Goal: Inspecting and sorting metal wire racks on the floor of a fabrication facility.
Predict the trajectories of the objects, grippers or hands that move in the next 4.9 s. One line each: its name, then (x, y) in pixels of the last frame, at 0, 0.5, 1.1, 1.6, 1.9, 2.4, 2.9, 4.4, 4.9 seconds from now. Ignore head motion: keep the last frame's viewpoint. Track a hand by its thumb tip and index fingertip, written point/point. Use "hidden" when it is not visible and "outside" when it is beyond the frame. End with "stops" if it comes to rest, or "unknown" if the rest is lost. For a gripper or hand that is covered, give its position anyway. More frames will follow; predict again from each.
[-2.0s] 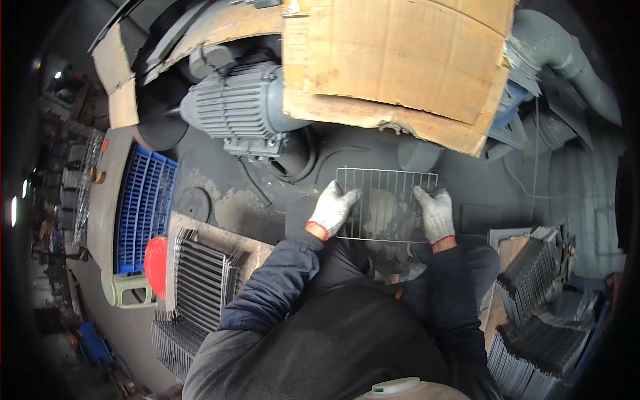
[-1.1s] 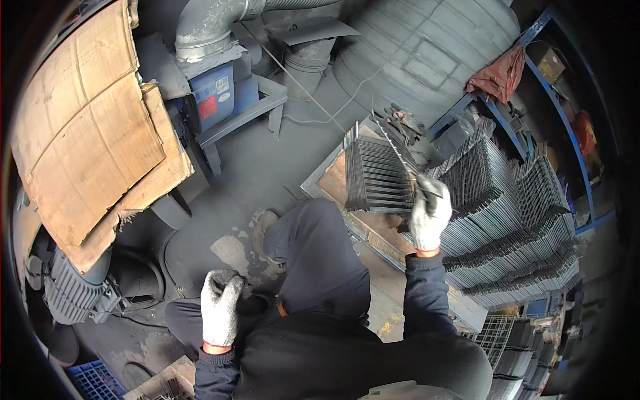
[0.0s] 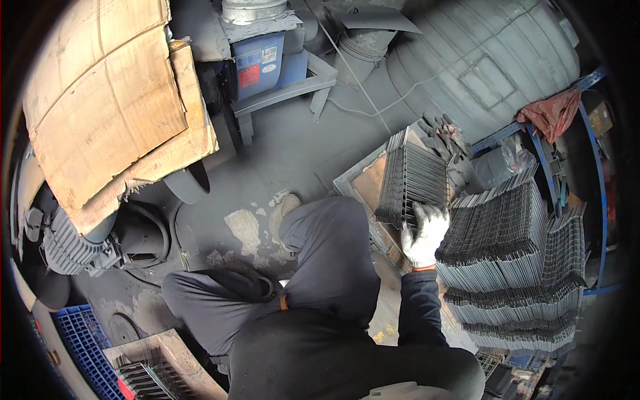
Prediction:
metal wire rack: hidden hidden (159, 392) (223, 287) (233, 260) (262, 220) (273, 221) (228, 242) (234, 236)
left hand: (132, 394)/(131, 397) (131, 392)/(132, 394) outside (168, 323)/(160, 303) (172, 276)/(155, 263) (211, 223)/(209, 222) (213, 225)/(209, 219) (164, 245)/(167, 244) (176, 245)/(184, 245)
right hand: (406, 222)/(417, 204) (409, 214)/(416, 205) (423, 213)/(427, 205) (219, 290)/(209, 258) (235, 240)/(232, 241) (275, 198)/(271, 193) (270, 193)/(269, 189) (224, 214)/(222, 213) (233, 205)/(230, 207)

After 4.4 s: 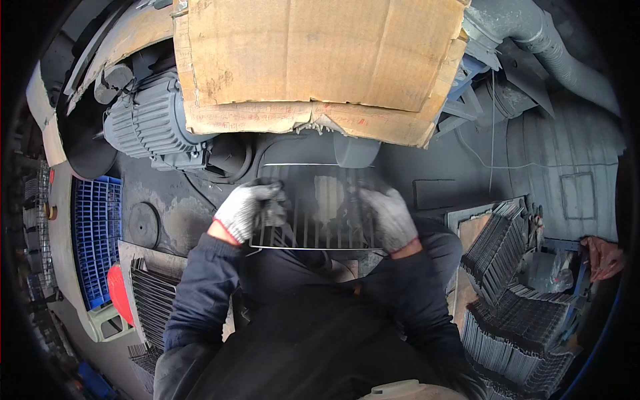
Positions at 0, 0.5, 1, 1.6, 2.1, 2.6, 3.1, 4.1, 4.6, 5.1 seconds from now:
metal wire rack: (318, 206) (327, 203) (326, 222) (348, 190) (354, 211) (323, 211) (314, 214) (308, 213) (332, 208) (284, 228)
left hand: (276, 187)/(279, 187) (285, 192)/(292, 195) (274, 243)/(272, 238) (316, 229)/(312, 218) (331, 212)/(323, 210) (300, 198)/(296, 197) (287, 201)/(286, 199) (268, 193)/(275, 191) (297, 193)/(303, 193) (247, 256)/(244, 245)
right hand: (364, 195)/(359, 190) (372, 189)/(364, 187) (378, 232)/(423, 207) (397, 245)/(402, 221) (402, 220)/(401, 209) (376, 207)/(376, 199) (357, 211)/(356, 204) (357, 200)/(351, 196) (388, 201)/(382, 199) (337, 242)/(333, 226)

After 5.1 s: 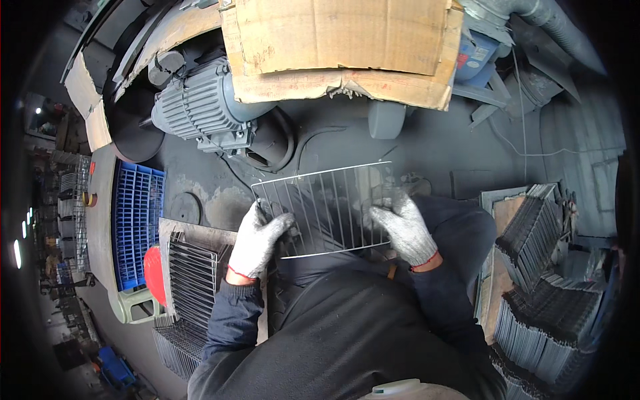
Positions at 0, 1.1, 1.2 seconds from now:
metal wire rack: (325, 210) (409, 184) (404, 182)
left hand: (287, 218)/(285, 209) (383, 170)/(370, 168) (378, 169)/(366, 167)
right hand: (374, 209)/(371, 193) (444, 175)/(443, 174) (442, 169)/(441, 168)

